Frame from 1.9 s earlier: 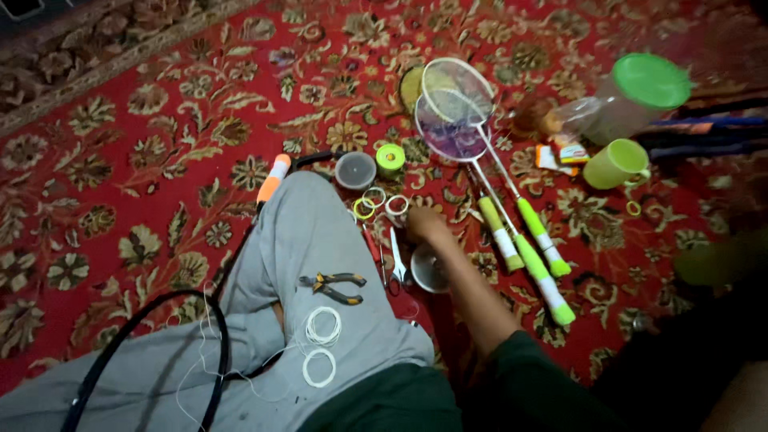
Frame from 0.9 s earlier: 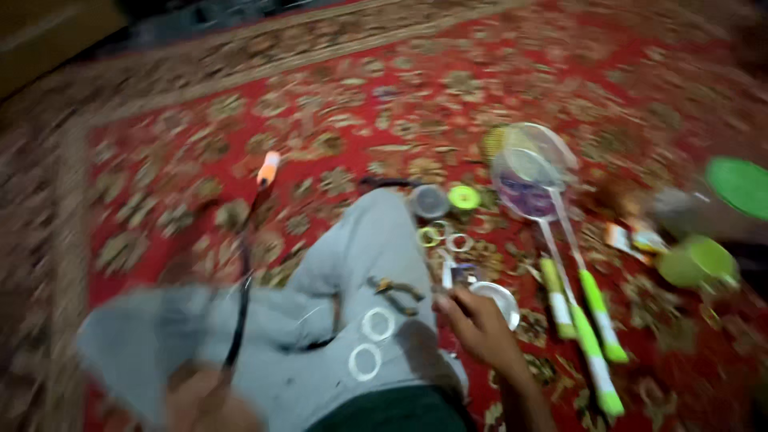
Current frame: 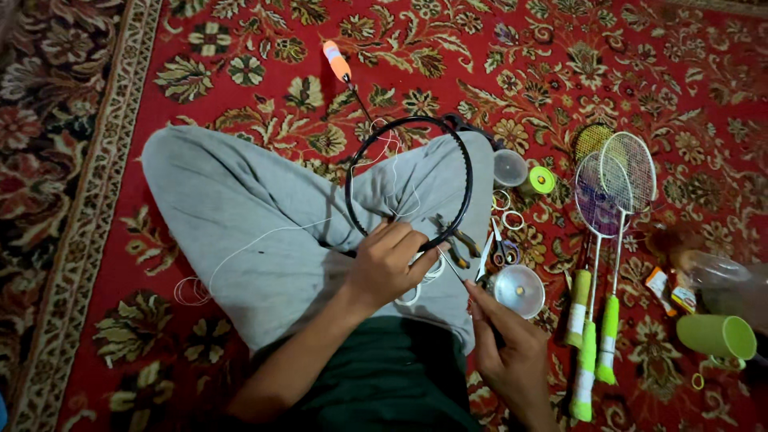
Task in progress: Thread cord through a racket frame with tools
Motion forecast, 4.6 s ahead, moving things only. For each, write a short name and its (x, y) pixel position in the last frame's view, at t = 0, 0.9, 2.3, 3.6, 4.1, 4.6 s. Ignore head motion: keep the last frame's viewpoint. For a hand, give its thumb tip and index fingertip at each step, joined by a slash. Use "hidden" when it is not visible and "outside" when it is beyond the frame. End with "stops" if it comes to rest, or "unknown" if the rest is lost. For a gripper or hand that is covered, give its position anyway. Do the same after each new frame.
black badminton racket with orange grip: (378, 130) (379, 132) (381, 134) (359, 127) (355, 129) (359, 137)
red-handled awl: (466, 283) (476, 278) (470, 271) (474, 270) (453, 270) (451, 269)
left hand: (444, 245)/(420, 253) (450, 246)/(425, 256) (463, 240)/(446, 256) (435, 236)/(401, 263) (435, 237)/(401, 264) (440, 243)/(419, 265)
right hand: (473, 310)/(468, 282) (487, 310)/(484, 277) (482, 291)/(470, 266) (496, 307)/(488, 272) (472, 296)/(457, 264) (473, 302)/(454, 273)

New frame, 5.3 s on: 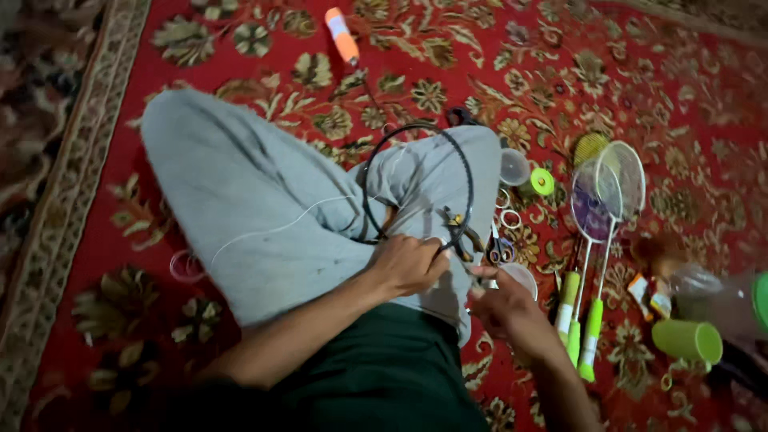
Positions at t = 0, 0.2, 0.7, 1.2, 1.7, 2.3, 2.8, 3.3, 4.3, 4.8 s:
black badminton racket with orange grip: (386, 134) (387, 134) (430, 131) (403, 76) (347, 211) (490, 217) (464, 218) (517, 219) (510, 203) (563, 201)
red-handled awl: (475, 278) (483, 295) (518, 307) hidden hidden hidden hidden hidden hidden hidden
white racket cord: (266, 233) (286, 231) (342, 197) (322, 225) (287, 273) (380, 292) (454, 167) (227, 273) hidden hidden
left hand: (448, 255)/(430, 258) (443, 254)/(430, 256) (442, 244)/(423, 250) (315, 255)/(282, 253) (90, 331)/(125, 312) (375, 237)/(379, 218) (464, 236)/(462, 226) (344, 240)/(337, 247) (365, 231)/(367, 228) (315, 210)/(298, 186)
right hand: (473, 289)/(466, 277) (483, 298)/(493, 296) (525, 310)/(530, 307) (533, 234)/(527, 227) (483, 197)/(523, 161) (501, 240)/(508, 240) (478, 253)/(477, 251) (521, 236)/(526, 232) (514, 235)/(522, 230) (570, 235)/(567, 231)

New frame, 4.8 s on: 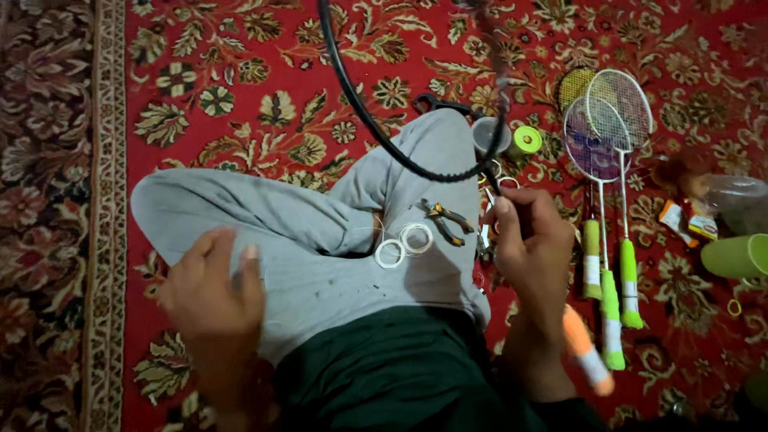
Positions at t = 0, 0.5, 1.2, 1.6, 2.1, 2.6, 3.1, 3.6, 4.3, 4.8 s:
black badminton racket with orange grip: (486, 169) (437, 206) (434, 172) (419, 173) (388, 175) (359, 193) (381, 203) (381, 203) (381, 206) (382, 210)
red-handled awl: hidden hidden (655, 217) (655, 217) (577, 197) (511, 179) (429, 232) (403, 236) (398, 242) (391, 254)
white racket cord: hidden (277, 282) (390, 234) (441, 212) (370, 240) (285, 273) (238, 297) (232, 295) (227, 298) (225, 302)
left hand: (253, 252)/(237, 234) (416, 256)/(414, 226) (428, 208)/(429, 197) (423, 207)/(415, 197) (389, 210)/(386, 197) (363, 240)/(366, 217) (378, 257)/(374, 223) stops
right hand: (501, 200)/(500, 196) (473, 223)/(472, 208) (653, 239)/(668, 239) (634, 209)/(631, 202) (448, 185)/(457, 188) (509, 172)/(500, 168) (425, 243)/(430, 223) (404, 246)/(406, 229) (403, 249)/(400, 240) (399, 257)/(396, 248)

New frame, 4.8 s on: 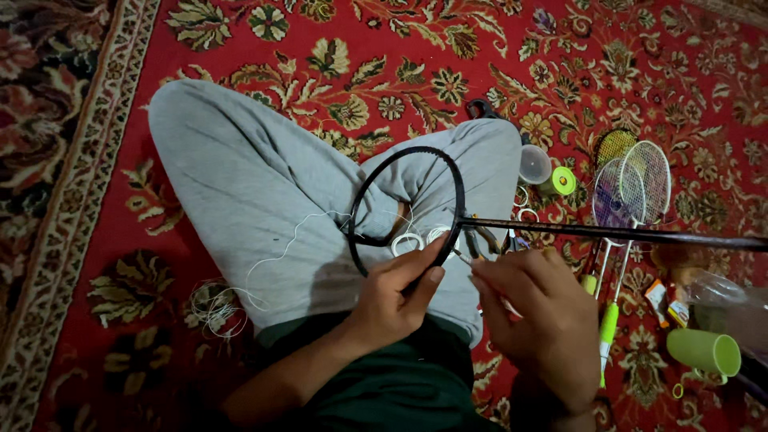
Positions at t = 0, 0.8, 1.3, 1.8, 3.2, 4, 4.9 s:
black badminton racket with orange grip: (461, 221) (452, 216) (450, 207) (458, 218) (467, 211) (462, 204) (467, 210)
red-handled awl: (486, 278) (467, 267) (488, 271) (478, 275) (492, 280) (493, 280) (484, 287)
white racket cord: (264, 262) (263, 280) (271, 282) (274, 279) (280, 280) (277, 281) (273, 281)
right hand: (472, 277)/(475, 268) (481, 274)/(463, 261) (469, 275)/(477, 256) (467, 274)/(474, 275) (472, 288)/(480, 263) (479, 289)/(492, 262) (467, 283)/(476, 281)

